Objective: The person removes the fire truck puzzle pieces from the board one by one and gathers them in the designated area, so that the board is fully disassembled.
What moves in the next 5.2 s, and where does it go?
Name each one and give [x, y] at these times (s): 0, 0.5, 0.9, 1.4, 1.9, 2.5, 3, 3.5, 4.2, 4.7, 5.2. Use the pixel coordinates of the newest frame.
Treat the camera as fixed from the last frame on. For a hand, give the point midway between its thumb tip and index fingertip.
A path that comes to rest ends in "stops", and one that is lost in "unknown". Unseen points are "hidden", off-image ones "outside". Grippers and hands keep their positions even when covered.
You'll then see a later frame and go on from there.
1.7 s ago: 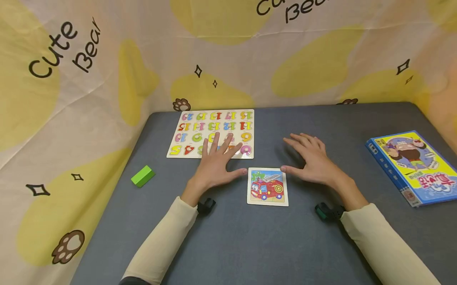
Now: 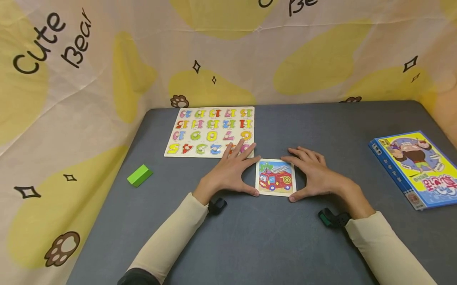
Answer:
left hand: [258, 175] [269, 194] unknown

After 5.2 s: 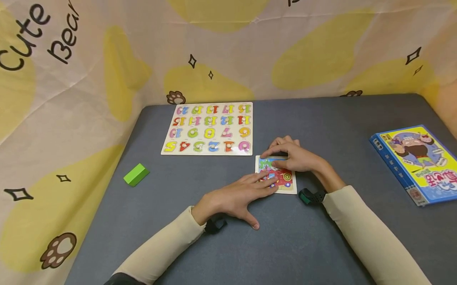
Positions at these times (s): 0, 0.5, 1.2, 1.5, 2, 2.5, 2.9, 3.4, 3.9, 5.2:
blue and green corner puzzle piece: [265, 164] [265, 164] [265, 163] [273, 152] [279, 134] [278, 130] [277, 124] [275, 120] stops
right hand: [264, 162] [264, 162] [262, 164] [271, 152] [278, 133] [280, 129] [278, 123] [276, 119] [276, 118] [273, 162]

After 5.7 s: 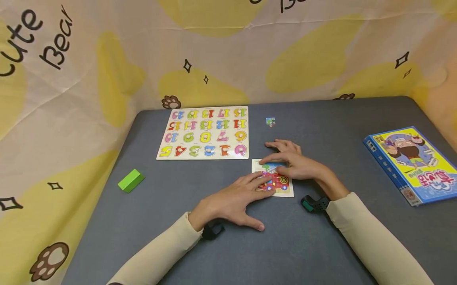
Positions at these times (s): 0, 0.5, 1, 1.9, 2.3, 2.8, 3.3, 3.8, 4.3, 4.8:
blue edge puzzle piece with green tabs: [271, 167] [271, 167] [271, 167] [271, 167] [271, 166] [271, 166] [272, 163] [278, 153] [288, 139] [290, 130]
right hand: [268, 167] [269, 167] [269, 168] [269, 168] [268, 168] [268, 168] [270, 164] [276, 154] [286, 139] [288, 130]

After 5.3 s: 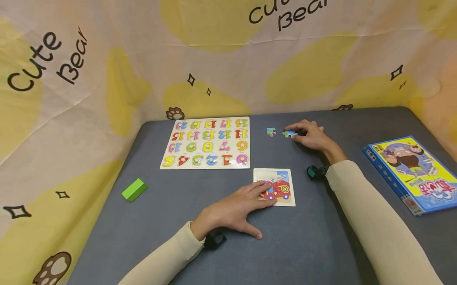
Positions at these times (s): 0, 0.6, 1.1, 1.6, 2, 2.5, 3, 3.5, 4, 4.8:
right hand: [287, 133] [289, 131] [289, 130] [289, 129] [288, 129] [291, 128] [291, 138] [281, 164] [278, 180] [278, 181]

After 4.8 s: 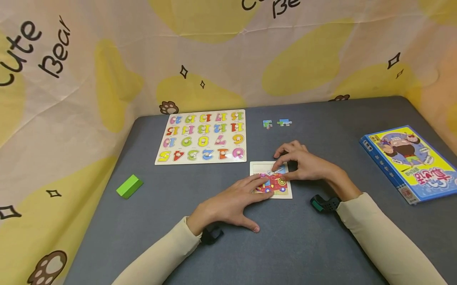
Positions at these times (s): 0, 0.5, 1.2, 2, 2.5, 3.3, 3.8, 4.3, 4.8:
blue corner puzzle piece with ladder: [281, 169] [280, 169] [280, 168] [281, 165] [287, 155] [299, 139] [302, 133] [304, 128] [304, 125]
right hand: [275, 175] [274, 173] [276, 170] [276, 166] [283, 156] [297, 139] [299, 131] [301, 126] [301, 123]

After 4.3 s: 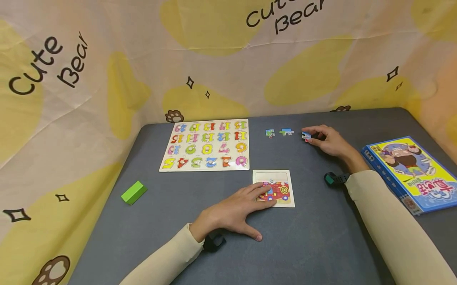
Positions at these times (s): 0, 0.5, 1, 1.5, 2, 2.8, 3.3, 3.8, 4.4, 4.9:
right hand: [303, 135] [303, 132] [303, 133] [302, 131] [301, 130] [302, 128] [304, 127] [295, 143] [281, 157] [273, 166]

